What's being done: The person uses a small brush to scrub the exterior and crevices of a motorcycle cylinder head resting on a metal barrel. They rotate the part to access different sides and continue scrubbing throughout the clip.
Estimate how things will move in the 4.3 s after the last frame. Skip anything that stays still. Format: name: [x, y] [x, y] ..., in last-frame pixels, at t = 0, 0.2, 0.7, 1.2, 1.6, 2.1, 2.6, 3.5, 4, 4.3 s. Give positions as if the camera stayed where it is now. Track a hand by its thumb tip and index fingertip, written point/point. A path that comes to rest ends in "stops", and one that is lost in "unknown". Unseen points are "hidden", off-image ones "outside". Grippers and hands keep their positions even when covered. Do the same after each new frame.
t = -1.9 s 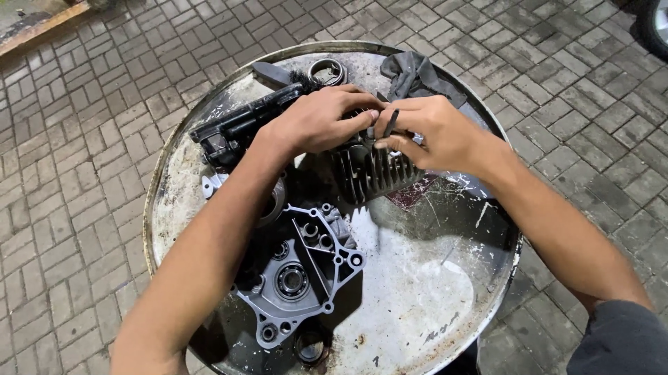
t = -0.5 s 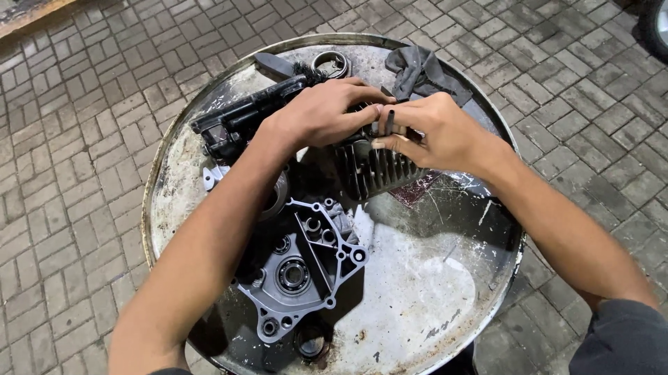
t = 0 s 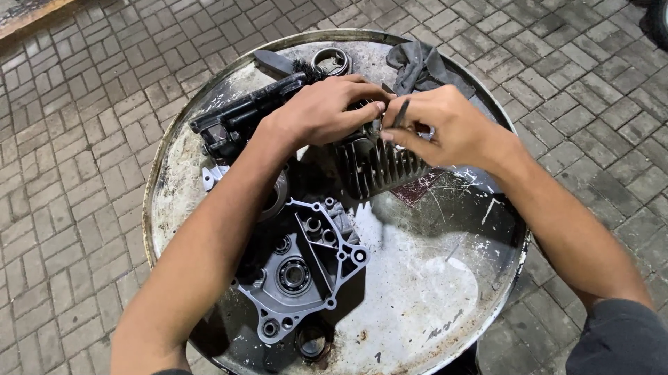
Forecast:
right hand: [381, 135]/[384, 135] [381, 135]/[387, 132] [375, 130]/[382, 128] [379, 142]/[384, 134] [376, 139]/[387, 133] [377, 141]/[382, 140] [380, 151]/[382, 150] [379, 141]/[384, 144] stops

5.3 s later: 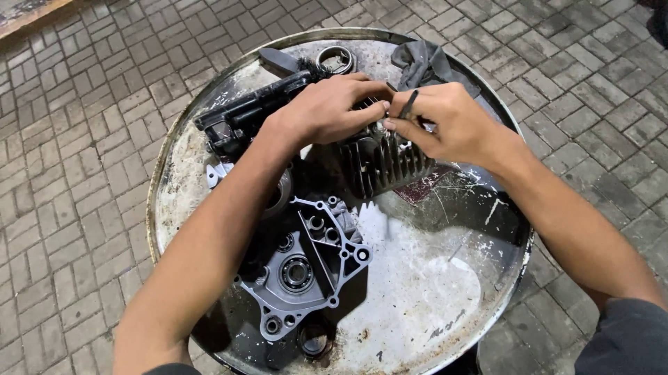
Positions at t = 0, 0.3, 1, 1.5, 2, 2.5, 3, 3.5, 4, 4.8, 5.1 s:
thin dark brush tool: [407, 106] [406, 111] [402, 121] [402, 121] [411, 98] [405, 104] [398, 111] [396, 116] [400, 112] [399, 125] [404, 113]
left hand: [390, 106]/[395, 100] [388, 104]/[393, 97] [386, 104]/[396, 99] [385, 105]/[395, 97] [390, 104]/[391, 98] [389, 103]/[390, 99] [390, 101]/[381, 104] [390, 103]/[393, 95] stops
right hand: [387, 122]/[385, 118] [384, 130]/[390, 125] [387, 141]/[381, 142] [386, 136]/[385, 140] [386, 116]/[392, 112] [392, 115]/[382, 104] [389, 126]/[380, 88] [393, 128]/[379, 98] [392, 122]/[380, 87] [389, 138]/[378, 107] [393, 121]/[386, 92]

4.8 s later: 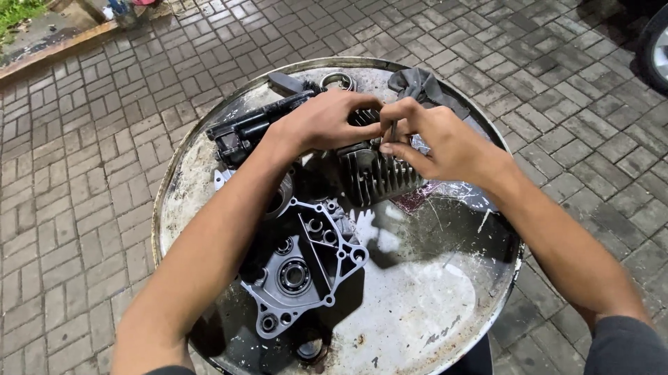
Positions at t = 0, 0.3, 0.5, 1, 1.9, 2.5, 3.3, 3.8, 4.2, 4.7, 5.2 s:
finned motorcycle cylinder head: [377, 162] [378, 160] [379, 159] [379, 159] [375, 172] [375, 168] [366, 172] [366, 172] [354, 185] [344, 189] [344, 190]
thin dark brush tool: [392, 132] [397, 123] [399, 122] [397, 125] [397, 134] [377, 145] [377, 145] [377, 145] [377, 145] [350, 163] [403, 138]
silver crankcase half with bearing: [299, 267] [299, 267] [299, 267] [299, 267] [299, 267] [299, 267] [210, 268] [193, 261] stops
left hand: [387, 128]/[387, 116] [389, 126]/[387, 112] [388, 127]/[385, 113] [387, 129]/[384, 117] [387, 141]/[383, 120] [360, 240]/[356, 162] [257, 322]/[266, 263] [216, 314]/[229, 257] [328, 229]/[352, 120] [341, 227]/[328, 132] [310, 220]/[346, 146]
right hand: [384, 147]/[374, 117] [388, 132]/[381, 105] [390, 138]/[383, 104] [388, 143]/[381, 115] [390, 147]/[387, 112] [380, 158]/[384, 115] [299, 247]/[255, 218] [396, 163]/[381, 102] [364, 195]/[338, 133] [343, 185]/[348, 179] [386, 140]/[389, 143]

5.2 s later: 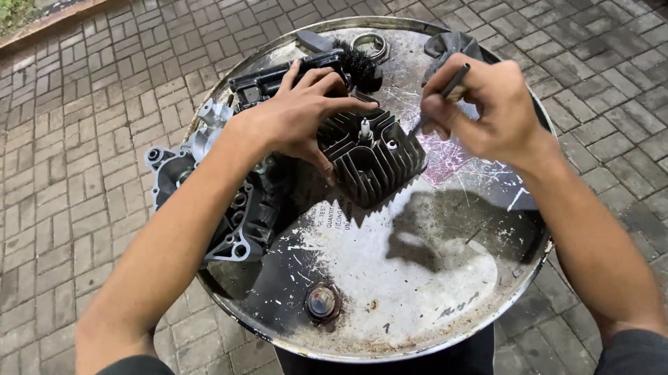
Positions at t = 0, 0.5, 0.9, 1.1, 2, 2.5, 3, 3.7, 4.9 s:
thin dark brush tool: [443, 96] [396, 103] [369, 110] [375, 105] [367, 166] [381, 172] [387, 168] [389, 176] [387, 175]
left hand: [331, 183]/[375, 108] [319, 170]/[371, 112] [327, 178]/[369, 109] [328, 188]/[372, 110] [324, 183]/[374, 113] stops
right hand: [423, 97]/[425, 102] [388, 106]/[387, 119] [360, 131]/[365, 129] [364, 120]/[370, 124] [363, 166]/[375, 177] [372, 177]/[374, 175] [372, 176]/[377, 175] [376, 179]/[376, 175] [370, 184]/[373, 175]

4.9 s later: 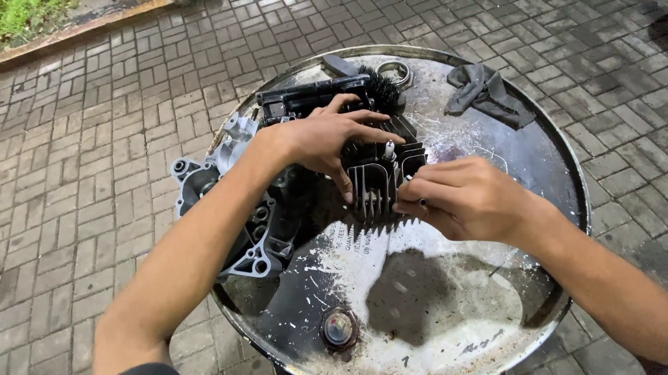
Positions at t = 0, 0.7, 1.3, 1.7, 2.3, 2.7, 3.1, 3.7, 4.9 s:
thin dark brush tool: [421, 202] [423, 193] [414, 209] [417, 198] [411, 187] [414, 174] [422, 175] [409, 129] [415, 170]
right hand: [399, 210]/[403, 201] [403, 200]/[409, 193] [400, 209]/[396, 211] [396, 212]/[403, 205] [400, 202]/[401, 203] [403, 187]/[401, 192] [406, 188]/[404, 184] [395, 153]/[399, 151] [402, 179]/[402, 178]

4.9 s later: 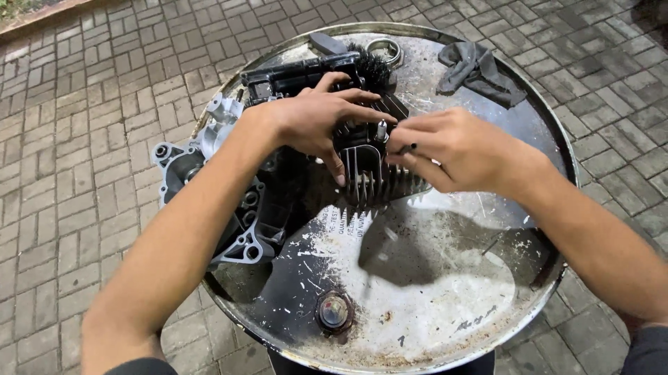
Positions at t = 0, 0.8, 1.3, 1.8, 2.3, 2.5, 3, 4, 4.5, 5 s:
thin dark brush tool: [408, 149] [408, 149] [411, 143] [409, 148] [411, 147] [412, 150] [416, 153] [416, 139] [417, 147] [419, 142]
right hand: [395, 158]/[395, 157] [394, 159]/[395, 159] [392, 157]/[398, 161] [394, 158]/[395, 162] [394, 158]/[393, 163] [397, 167]/[394, 170] [400, 170]/[396, 173] [395, 154]/[395, 157] [398, 159]/[395, 170] [395, 164]/[398, 167]

